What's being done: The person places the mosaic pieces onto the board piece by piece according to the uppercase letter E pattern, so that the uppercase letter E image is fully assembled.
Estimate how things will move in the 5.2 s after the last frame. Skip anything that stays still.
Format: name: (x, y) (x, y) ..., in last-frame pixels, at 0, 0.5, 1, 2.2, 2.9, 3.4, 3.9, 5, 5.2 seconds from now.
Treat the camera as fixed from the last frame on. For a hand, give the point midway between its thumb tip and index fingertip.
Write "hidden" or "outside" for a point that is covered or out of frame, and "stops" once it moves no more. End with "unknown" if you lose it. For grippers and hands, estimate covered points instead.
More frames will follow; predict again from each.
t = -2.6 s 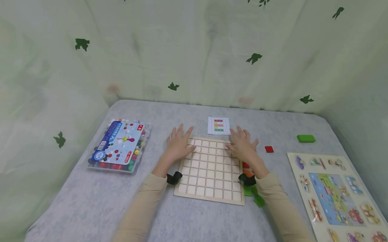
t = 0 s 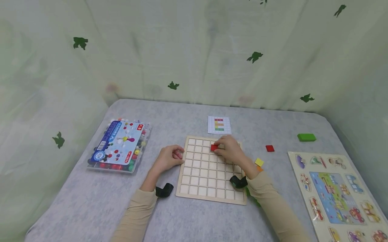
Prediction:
red square tile: (270, 149) (270, 149) (270, 149) (270, 148) (270, 148) (265, 146) (243, 146) (216, 151) (216, 151)
right hand: (208, 148) (203, 149) (201, 149) (264, 143) (265, 146) (260, 146) (237, 147) (210, 150) (209, 150)

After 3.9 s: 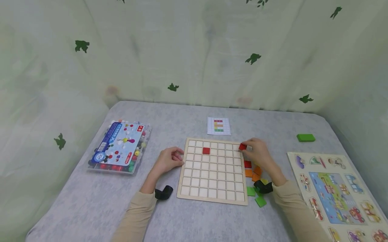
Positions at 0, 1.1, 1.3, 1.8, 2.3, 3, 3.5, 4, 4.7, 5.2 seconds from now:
red square tile: (243, 147) (216, 151) stops
red square tile: (248, 164) (248, 164) (248, 164) (248, 164) (248, 164) (248, 164) (247, 163) (250, 163) (234, 152) (227, 151)
right hand: (237, 147) (209, 150) (208, 151) (207, 151) (225, 150) (243, 159) (243, 162) (243, 163) (227, 153) (221, 151)

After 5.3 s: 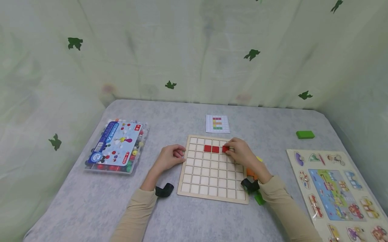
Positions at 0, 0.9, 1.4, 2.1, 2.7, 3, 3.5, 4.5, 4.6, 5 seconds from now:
yellow square tile: hidden hidden hidden (258, 160) (258, 160) (255, 159) (240, 156) (211, 156) stops
right hand: (219, 149) (217, 149) (243, 154) (253, 158) (253, 160) (249, 159) (234, 156) (205, 155) stops

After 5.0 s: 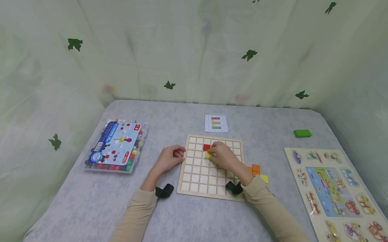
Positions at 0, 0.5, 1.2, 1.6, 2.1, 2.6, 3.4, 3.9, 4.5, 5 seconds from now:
orange square tile: (256, 175) (256, 175) (256, 175) (256, 175) (256, 175) (256, 175) (256, 175) (256, 172) (244, 165) (220, 164)
right hand: (202, 155) (199, 155) (227, 160) (247, 165) (254, 170) (249, 174) (250, 175) (250, 172) (237, 166) (213, 164)

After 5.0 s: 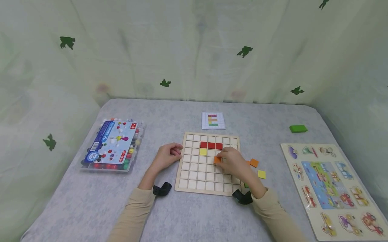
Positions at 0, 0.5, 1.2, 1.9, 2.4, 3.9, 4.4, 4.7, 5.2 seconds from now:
orange square tile: (217, 161) (205, 160) stops
orange square tile: (246, 165) (246, 165) (246, 165) (245, 164) (245, 163) (233, 159) (215, 159) (213, 159) (212, 159)
right hand: (210, 161) (199, 160) (197, 160) (223, 159) (239, 161) (226, 159) (209, 160) (206, 159) (205, 160)

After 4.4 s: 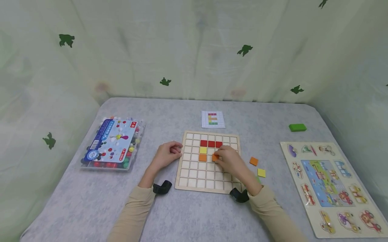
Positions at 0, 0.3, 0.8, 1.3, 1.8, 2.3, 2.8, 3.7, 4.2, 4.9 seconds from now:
orange square tile: (253, 161) (253, 161) (253, 161) (253, 161) (253, 160) (254, 160) (253, 161) (232, 158) (222, 158) (219, 159)
right hand: (209, 158) (206, 158) (205, 158) (209, 157) (236, 156) (247, 159) (247, 160) (224, 158) (214, 159) (213, 160)

